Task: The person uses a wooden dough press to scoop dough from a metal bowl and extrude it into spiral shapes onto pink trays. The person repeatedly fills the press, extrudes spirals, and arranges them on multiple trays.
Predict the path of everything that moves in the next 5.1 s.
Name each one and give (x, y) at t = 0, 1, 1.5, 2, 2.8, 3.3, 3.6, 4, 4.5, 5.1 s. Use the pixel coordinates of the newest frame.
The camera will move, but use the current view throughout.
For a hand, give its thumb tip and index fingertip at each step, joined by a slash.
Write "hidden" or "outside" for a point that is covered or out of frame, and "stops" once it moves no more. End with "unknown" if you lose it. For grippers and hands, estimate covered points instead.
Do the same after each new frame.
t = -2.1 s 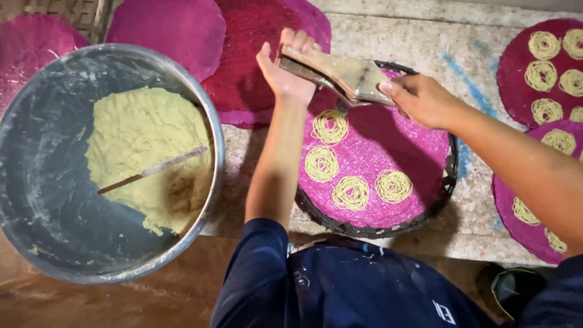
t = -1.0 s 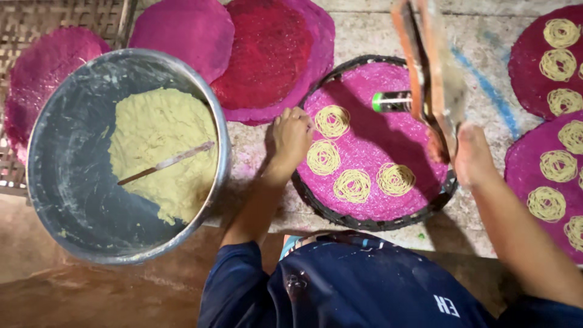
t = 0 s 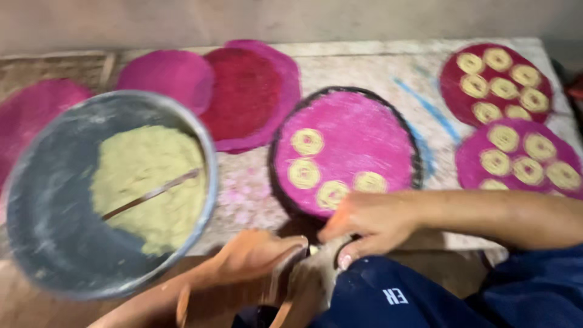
wooden dough press: (305, 278) (31, 256) (18, 263) outside (67, 245) (39, 257) (78, 244) (62, 239) outside outside
flat wooden dough spatula: (151, 195) (153, 195) (175, 209) (200, 225) (106, 210) (119, 194) (122, 211) (144, 198) (132, 220) (127, 193)
left hand: (296, 273)/(294, 267) (60, 256)/(10, 247) (54, 256)/(5, 257) (31, 248)/outside (105, 244)/(72, 223) (72, 249)/(25, 234) (105, 243)/(68, 220) (87, 245)/(42, 221) (29, 235)/outside (30, 257)/(12, 233)
right hand: (344, 274)/(340, 242) (171, 186)/(168, 180) (176, 215)/(169, 213) (210, 219)/(187, 223) (98, 223)/(84, 219) (133, 195)/(122, 192) (63, 263)/(52, 259) (103, 238)/(86, 229) (105, 234)/(66, 225) (112, 176)/(72, 168)

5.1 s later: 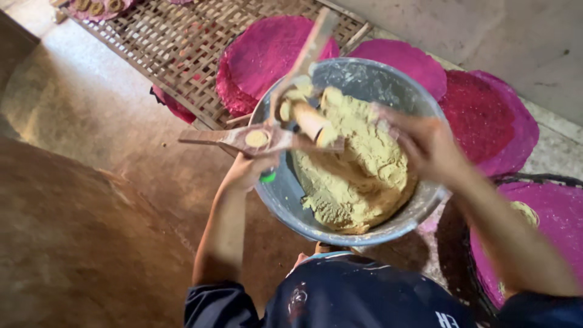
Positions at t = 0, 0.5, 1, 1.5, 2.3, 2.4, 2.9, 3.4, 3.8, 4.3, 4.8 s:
wooden dough press: (275, 126) (262, 104) (296, 123) (264, 120) (473, 275) (499, 286) outside outside outside (549, 279) outside
flat wooden dough spatula: (347, 152) (353, 133) (371, 111) (365, 141) (348, 155) stops
black woven tray with pink liner: (539, 237) (539, 237) (539, 237) (539, 237) (539, 237) (539, 237) (539, 237) (513, 228) (541, 240) outside (527, 249)
left hand: (280, 155)/(280, 130) (278, 150)/(280, 123) (312, 151)/(272, 90) (289, 152)/(262, 103) (464, 284)/(470, 264) (503, 306)/(512, 287) (537, 280)/(565, 265) (442, 169)/(448, 161) (439, 221)/(425, 200) (479, 205)/(470, 182) (417, 215)/(419, 198)
right hand: (388, 138)/(370, 114) (364, 138)/(343, 117) (374, 117)/(365, 103) (364, 143)/(356, 132) (544, 311)/(549, 296) (555, 322)/(566, 301) outside outside outside outside/(534, 311) outside/(579, 327)

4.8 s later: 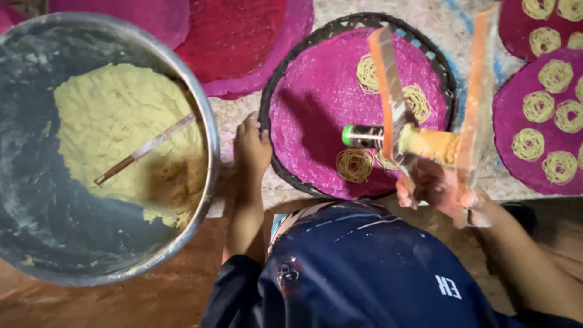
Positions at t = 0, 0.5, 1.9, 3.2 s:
wooden dough press: (428, 141) (443, 127) (362, 118) (394, 102)
black woven tray with pink liner: (357, 108) (372, 100) (367, 95) (367, 95)
left hand: (266, 134)/(256, 115) (292, 98)/(281, 78) (273, 59)/(288, 56) (322, 141)/(314, 100)
right hand: (466, 203)/(403, 174) (488, 185)/(417, 165) (406, 138)/(404, 170) (426, 132)/(413, 145)

